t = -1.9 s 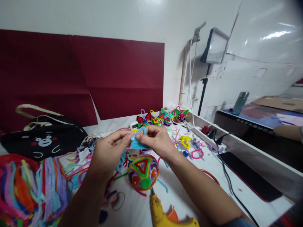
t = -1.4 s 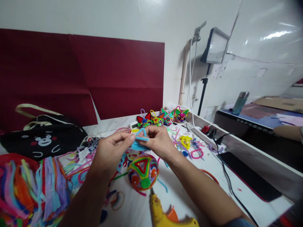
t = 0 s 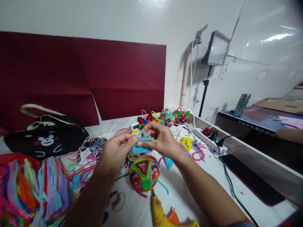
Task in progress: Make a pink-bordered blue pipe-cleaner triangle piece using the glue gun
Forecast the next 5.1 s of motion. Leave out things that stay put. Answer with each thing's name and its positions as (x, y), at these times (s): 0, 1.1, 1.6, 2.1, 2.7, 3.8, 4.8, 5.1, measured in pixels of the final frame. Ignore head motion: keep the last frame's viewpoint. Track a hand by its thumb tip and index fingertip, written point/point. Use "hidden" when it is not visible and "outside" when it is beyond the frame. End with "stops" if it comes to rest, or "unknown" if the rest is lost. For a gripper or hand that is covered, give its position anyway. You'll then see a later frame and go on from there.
light blue pipe-cleaner triangle: (142, 144) (139, 140) (138, 141) stops
left hand: (140, 137)/(139, 140) (140, 135)/(139, 137) (139, 135)/(140, 133) (138, 134)/(140, 134) (140, 134)/(141, 133) (137, 135)/(138, 135) (135, 135)/(133, 132) (133, 134)/(133, 133)
right hand: (136, 148)/(143, 134) (142, 133)/(145, 137) (139, 136)/(144, 138) (141, 133)/(145, 137) (140, 135)/(143, 138) (136, 137)/(140, 139) (138, 137)/(138, 139) (139, 135)/(140, 138)

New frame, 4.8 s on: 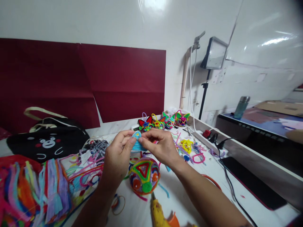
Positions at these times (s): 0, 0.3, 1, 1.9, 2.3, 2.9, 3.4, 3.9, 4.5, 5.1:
light blue pipe-cleaner triangle: (137, 142) (137, 142) (138, 143) (135, 138) (122, 133) (125, 135) (131, 139) (135, 140) stops
short light blue pipe-cleaner strip: (165, 190) (165, 190) (165, 190) (165, 190) (165, 191) (155, 165) (127, 130) (134, 130) hidden hidden
left hand: (136, 137)/(134, 134) (134, 136)/(134, 136) (135, 137)/(135, 138) (132, 133)/(133, 136) (115, 128)/(117, 128) (122, 131)/(121, 126) (128, 134)/(125, 131) (134, 135)/(132, 130) (135, 135)/(131, 134) (138, 139)/(134, 136)
right hand: (139, 139)/(139, 141) (139, 138)/(140, 141) (137, 140)/(141, 141) (144, 135)/(146, 139) (169, 190)/(171, 189) (170, 168)/(164, 166) (140, 129)/(138, 131) (140, 134)/(140, 137) (138, 135)/(139, 136) (140, 139)/(139, 140)

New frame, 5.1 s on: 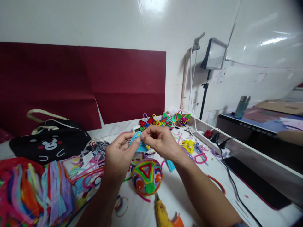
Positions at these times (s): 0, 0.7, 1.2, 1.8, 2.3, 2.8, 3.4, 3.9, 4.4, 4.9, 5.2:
light blue pipe-cleaner triangle: (138, 142) (137, 142) (138, 144) (139, 144) (139, 144) (138, 145) (138, 147) (142, 148) (142, 153) (140, 146) (141, 145)
left hand: (141, 139)/(136, 136) (139, 139)/(138, 137) (139, 138)/(136, 137) (141, 140)/(137, 137) (140, 140)/(138, 138) (134, 135)/(135, 140) (137, 137)/(136, 139) (140, 139)/(139, 141) (141, 145)/(138, 145) (138, 139)/(137, 139) (141, 141)/(140, 140)
right hand: (143, 139)/(142, 140) (144, 138)/(145, 143) (146, 135)/(142, 140) (140, 138)/(142, 141) (138, 139)/(142, 140) (137, 139)/(140, 139) (138, 143)/(142, 137) (139, 142)/(142, 138) (139, 145)/(141, 143) (140, 140)/(142, 139) (139, 142)/(142, 139)

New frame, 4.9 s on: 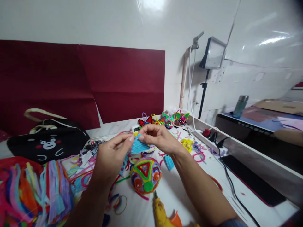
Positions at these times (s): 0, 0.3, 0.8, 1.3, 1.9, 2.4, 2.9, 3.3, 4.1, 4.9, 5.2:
right hand: (137, 139)/(140, 138) (137, 141)/(140, 138) (138, 137)/(139, 135) (135, 141)/(140, 137) (136, 141)/(141, 135) (135, 141)/(140, 136) (135, 141)/(142, 138) (137, 140)/(141, 138) (141, 136)/(141, 137) (138, 137)/(142, 138) (141, 132)/(144, 135)

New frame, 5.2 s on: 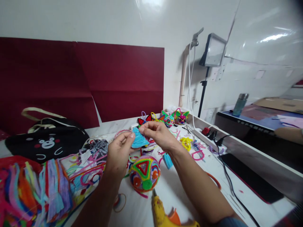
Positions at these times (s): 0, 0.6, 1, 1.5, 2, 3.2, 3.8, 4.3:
right hand: (139, 131)/(142, 133) (140, 132)/(142, 135) (140, 132)/(137, 131) (140, 133)/(134, 131) (142, 132)/(142, 133) (144, 134)/(145, 135) (140, 137)/(140, 137) (141, 136)/(141, 137)

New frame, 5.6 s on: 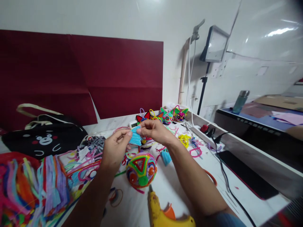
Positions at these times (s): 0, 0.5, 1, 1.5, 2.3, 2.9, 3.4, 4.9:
light blue pipe-cleaner triangle: (135, 136) (133, 134) (133, 138) (133, 141) (132, 139) (115, 147) (113, 147) (125, 153)
left hand: (134, 133)/(132, 133) (131, 131)/(130, 133) (132, 130)/(132, 133) (131, 132)/(131, 133) (130, 144)/(129, 146) (112, 151)/(114, 157) (113, 152)/(112, 154) (129, 159)/(126, 159)
right hand: (134, 132)/(140, 133) (135, 129)/(139, 135) (138, 139)/(141, 140) (139, 140)/(141, 141) (137, 139)/(141, 140) (144, 130)/(147, 133) (149, 124)/(151, 128) (131, 157)/(132, 155)

